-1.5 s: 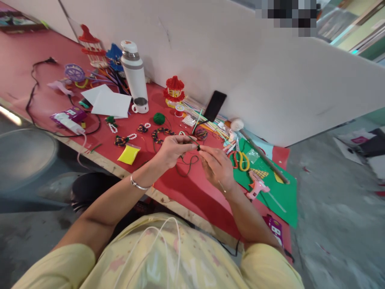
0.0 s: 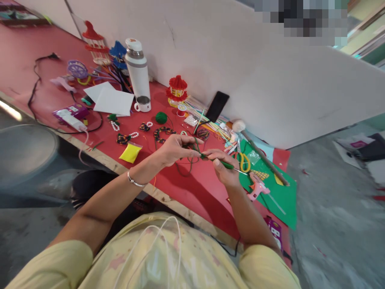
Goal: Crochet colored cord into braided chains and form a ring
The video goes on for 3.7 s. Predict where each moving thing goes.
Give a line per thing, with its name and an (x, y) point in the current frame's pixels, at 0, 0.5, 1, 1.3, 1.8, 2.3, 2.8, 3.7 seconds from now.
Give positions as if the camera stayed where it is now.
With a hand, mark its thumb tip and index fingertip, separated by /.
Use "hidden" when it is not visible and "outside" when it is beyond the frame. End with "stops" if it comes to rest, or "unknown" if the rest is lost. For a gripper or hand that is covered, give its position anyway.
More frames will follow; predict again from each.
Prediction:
left hand: (201, 157)/(203, 143) (204, 153)/(201, 137) (203, 151)/(201, 136) (199, 147)/(202, 137) (198, 150)/(203, 136) (199, 153)/(201, 140) (198, 153)/(200, 140) (199, 148)/(199, 140)
right hand: (214, 160)/(209, 158) (212, 157)/(206, 154) (218, 154)/(213, 151) (218, 155)/(212, 151) (216, 155)/(210, 152) (213, 154)/(206, 151) (212, 154)/(206, 151) (217, 155)/(209, 152)

